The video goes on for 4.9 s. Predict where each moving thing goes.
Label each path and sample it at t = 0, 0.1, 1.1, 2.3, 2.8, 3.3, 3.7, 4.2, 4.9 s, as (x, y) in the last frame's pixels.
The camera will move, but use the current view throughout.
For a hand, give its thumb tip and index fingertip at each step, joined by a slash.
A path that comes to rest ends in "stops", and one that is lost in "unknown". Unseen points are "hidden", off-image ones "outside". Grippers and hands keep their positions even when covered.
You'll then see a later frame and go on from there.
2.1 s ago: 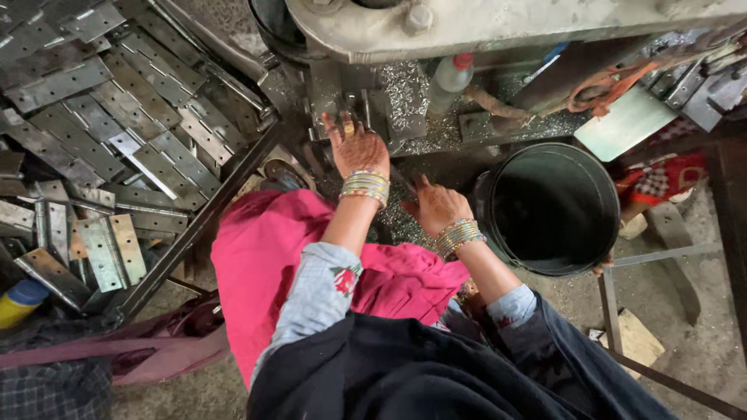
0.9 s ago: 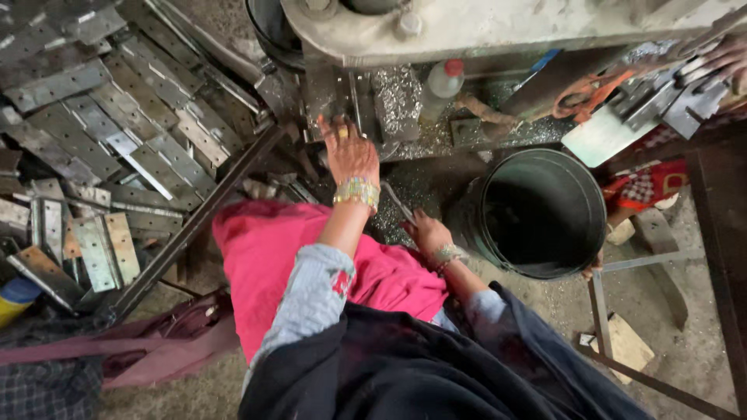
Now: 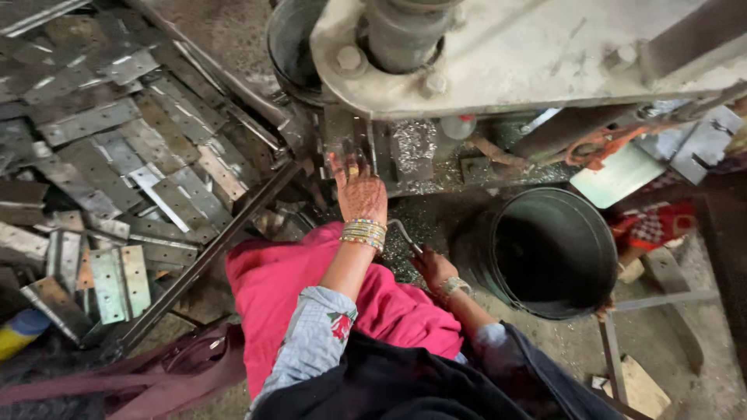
bent metal lever handle: (406, 237) (401, 230) (401, 229) (405, 222) (409, 226) (403, 228) (401, 221) (397, 227) (395, 231)
steel hinge: (356, 154) (352, 149) (346, 107) hidden hidden hidden hidden hidden hidden
steel hinge: hidden hidden hidden (239, 136) (380, 155) (353, 154) (352, 148) (355, 138) (334, 123)
left hand: (374, 180)/(367, 176) (373, 169)/(367, 169) (365, 136)/(355, 133) (252, 161)/(254, 157) (386, 200)/(389, 175) (368, 167)/(361, 154) (368, 170)/(359, 162) (368, 158)/(360, 155) (349, 140)/(345, 128)
right hand: (409, 255)/(421, 250) (412, 253)/(426, 251) (413, 255)/(422, 246) (413, 243)/(427, 230) (419, 249)/(427, 234) (412, 258)/(422, 239) (416, 258)/(427, 243) (406, 253)/(416, 241) (409, 257)/(412, 252)

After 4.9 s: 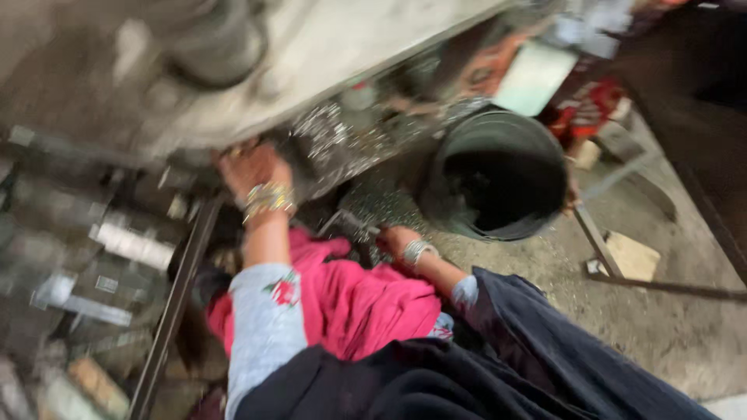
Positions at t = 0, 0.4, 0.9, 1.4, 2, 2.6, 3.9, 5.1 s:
bent metal lever handle: (357, 224) (347, 217) (351, 214) (366, 228) (372, 225) (363, 216) (343, 216) (353, 209)
steel hinge: (247, 147) (302, 216) (291, 164) (276, 173) (281, 173) (270, 147) hidden hidden
gray steel hinge: (127, 284) (127, 284) (127, 284) (127, 284) (127, 284) (127, 284) (134, 271) (291, 188)
left hand: (270, 158)/(263, 147) (311, 221)/(301, 208) (291, 176)/(282, 174) (301, 188)/(293, 177) (304, 194)/(297, 186) (297, 164)/(294, 167) (171, 247)/(149, 243) (317, 197)/(307, 184)
right hand: (379, 245)/(382, 237) (358, 234)/(369, 220) (364, 233)/(373, 217) (379, 245)/(388, 231) (387, 242)/(394, 225) (379, 240)/(389, 227) (359, 219)/(370, 209) (374, 228)/(379, 208)

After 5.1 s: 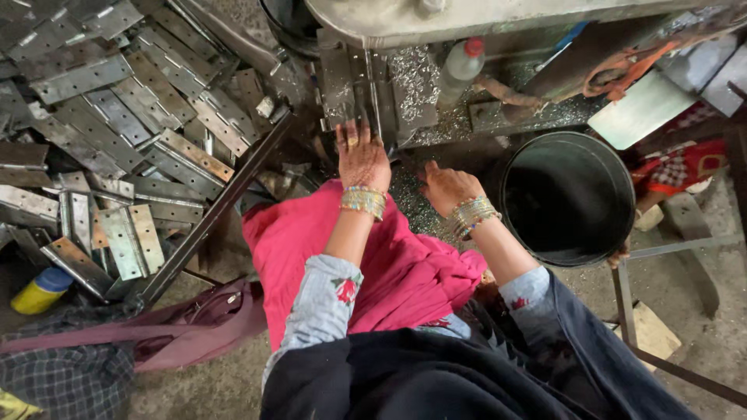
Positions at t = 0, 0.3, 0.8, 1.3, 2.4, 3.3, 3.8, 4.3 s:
bent metal lever handle: (411, 167) (413, 187) (414, 189) (411, 188) (410, 186) (417, 177) stops
gray steel hinge: (366, 123) (363, 117) (360, 117) (356, 102) (352, 63) (392, 97) (370, 95) (364, 98)
left hand: (382, 144)/(375, 130) (378, 135)/(370, 127) (374, 140)/(366, 132) (372, 124)/(363, 121) (360, 86)/(355, 78) (390, 125)/(380, 121) (386, 120)/(374, 117) (378, 127)/(367, 117)
right hand: (424, 192)/(436, 175) (419, 207)/(431, 204) (418, 215)/(416, 203) (412, 221)/(416, 198) (416, 208)/(427, 203) (422, 199)/(437, 191) (420, 200)/(436, 192) (422, 205)/(437, 204)

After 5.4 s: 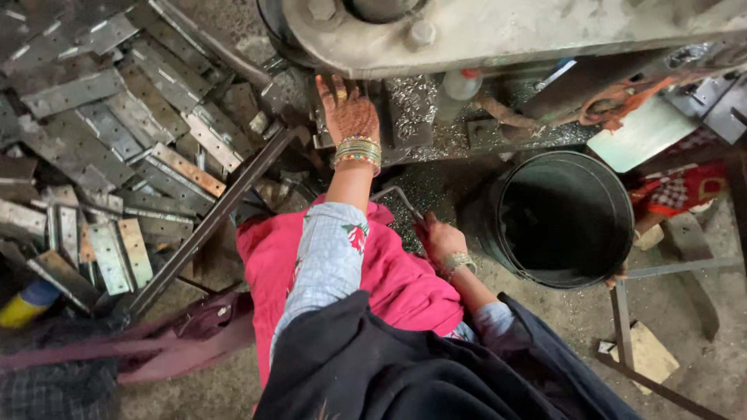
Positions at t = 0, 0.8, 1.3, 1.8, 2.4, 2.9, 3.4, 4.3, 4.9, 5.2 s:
bent metal lever handle: (409, 204) (407, 211) (405, 212) (392, 185) (398, 182) (404, 184) (415, 196) (414, 203) stops
rust-stained steel hinge: (187, 171) (187, 171) (187, 171) (181, 173) (136, 159) (201, 141) (376, 143) (358, 128) (353, 114) (356, 104)
left hand: (366, 104)/(357, 99) (367, 106)/(357, 104) (364, 109)/(358, 104) (243, 165)/(221, 149) (194, 160)/(155, 145) (217, 167)/(211, 154) (379, 170)/(375, 149) (367, 152)/(362, 143) (372, 132)/(365, 126) (369, 120)/(365, 112)
right hand: (413, 225)/(428, 221) (412, 230)/(426, 225) (412, 233)/(419, 229) (408, 183)/(416, 182) (418, 177)/(425, 177) (412, 176)/(424, 180) (425, 211)/(436, 207) (418, 229)/(430, 222) (419, 231)/(431, 218) (415, 230)/(427, 223)

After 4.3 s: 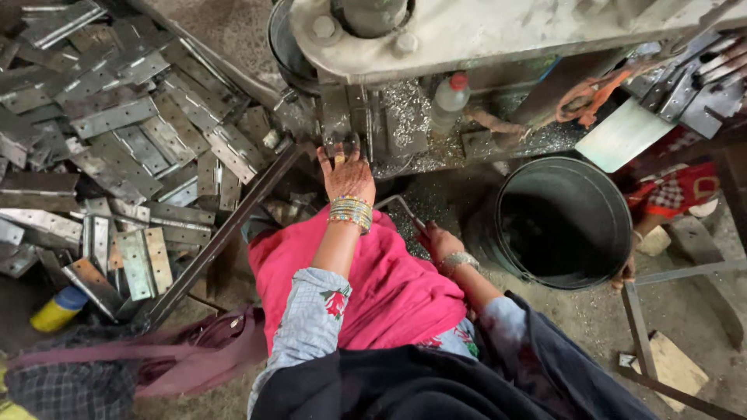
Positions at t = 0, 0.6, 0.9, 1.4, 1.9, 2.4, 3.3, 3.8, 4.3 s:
rust-stained steel hinge: (349, 142) (344, 131) (346, 124) (342, 108) (369, 162) (348, 151) (348, 136) (342, 138) (343, 128)
left hand: (361, 166)/(356, 159) (365, 148)/(359, 144) (362, 138)/(358, 132) (358, 125)/(354, 116) (368, 176)/(366, 163) (365, 172)/(359, 162) (365, 156)/(357, 155) (363, 163)/(357, 163) (360, 146)/(353, 145)
right hand: (415, 236)/(426, 229) (417, 239)/(428, 226) (413, 238)/(424, 231) (415, 240)/(425, 225) (410, 227)/(421, 211) (407, 228)/(421, 211) (410, 234)/(421, 229) stops

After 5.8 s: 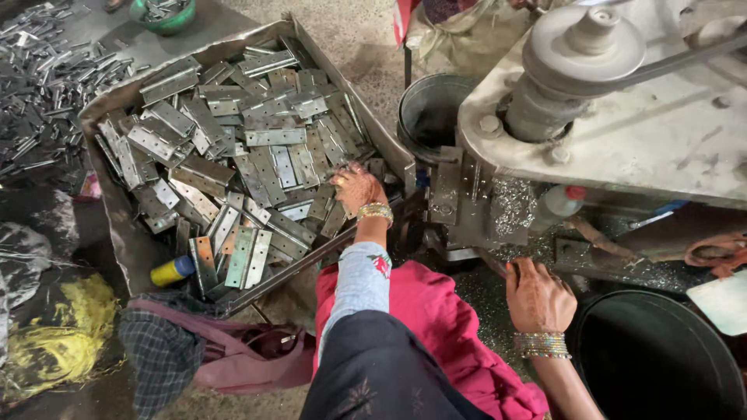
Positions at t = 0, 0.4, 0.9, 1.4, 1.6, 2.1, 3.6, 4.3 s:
bent metal lever handle: (490, 260) (491, 260) (489, 266) (496, 262) (492, 261) (496, 275) (485, 293) (485, 294)
dull steel hinge: (322, 204) (322, 204) (322, 209) (334, 184) (441, 205) (467, 212) (463, 181) (458, 178)
pale steel hinge: (348, 173) (340, 159) (352, 149) stops
left hand: (364, 177)/(350, 166) (353, 193)/(340, 176) (337, 209)/(331, 202) (347, 199)/(344, 181) (431, 233)/(432, 220) (470, 245)/(468, 229) (473, 191)/(464, 189) (470, 194)/(463, 189)
right hand: (511, 266)/(520, 265) (510, 264)/(520, 266) (507, 266)/(517, 267) (508, 263)/(519, 266) (503, 263)/(515, 267) (506, 305)/(517, 299) (492, 315)/(504, 307) (492, 316)/(504, 315)

